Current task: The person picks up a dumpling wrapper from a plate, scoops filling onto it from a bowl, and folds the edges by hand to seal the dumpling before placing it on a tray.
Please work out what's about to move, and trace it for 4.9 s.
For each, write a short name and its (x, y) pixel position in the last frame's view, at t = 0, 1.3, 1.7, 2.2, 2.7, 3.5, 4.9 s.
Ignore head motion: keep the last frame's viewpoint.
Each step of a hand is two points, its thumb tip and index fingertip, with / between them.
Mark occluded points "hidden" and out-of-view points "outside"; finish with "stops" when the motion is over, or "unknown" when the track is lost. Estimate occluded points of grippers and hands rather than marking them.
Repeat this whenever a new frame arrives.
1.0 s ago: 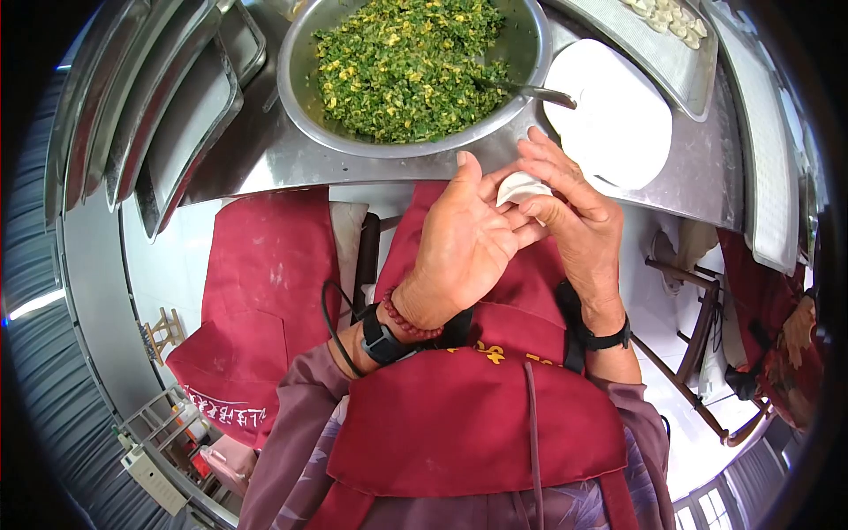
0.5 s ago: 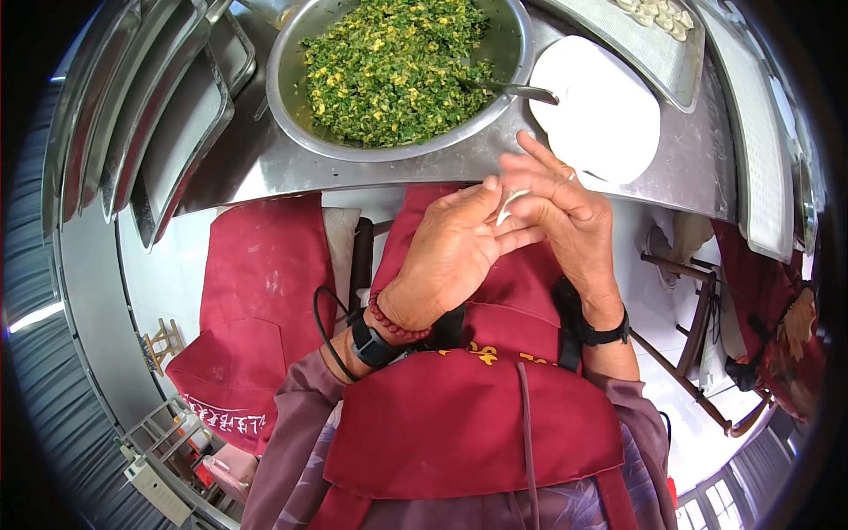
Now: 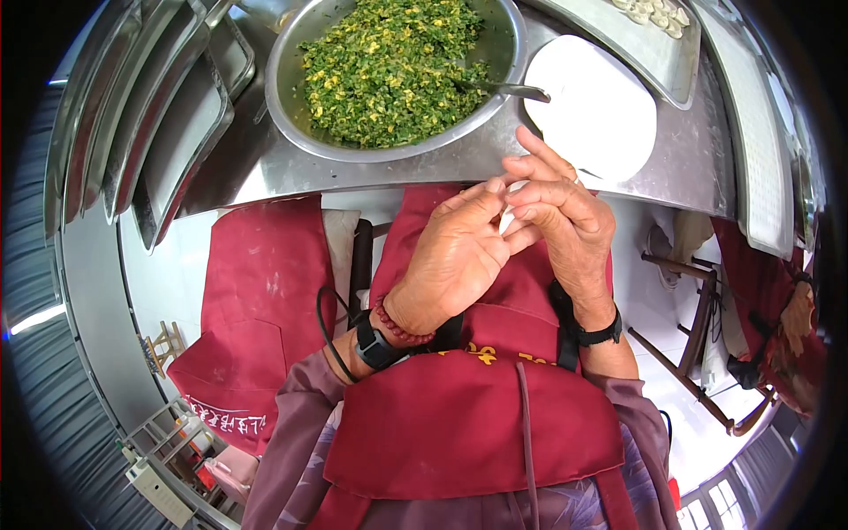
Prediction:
white folded dumpling: (510, 212) (529, 199) (539, 195) (544, 199) (550, 203) (669, 39) (658, 33)
left hand: (485, 186)/(512, 180) (491, 174)/(531, 164) (497, 164)/(540, 164) (514, 153)/(566, 186) (521, 122)/(574, 172) (507, 133)/(515, 130) (504, 136)/(515, 132)
right hand: (514, 209)/(511, 195) (531, 207)/(532, 179) (536, 206)/(538, 184) (533, 243)/(536, 235) (565, 205)/(559, 190) (668, 21)/(665, 25) (654, 41)/(666, 35)

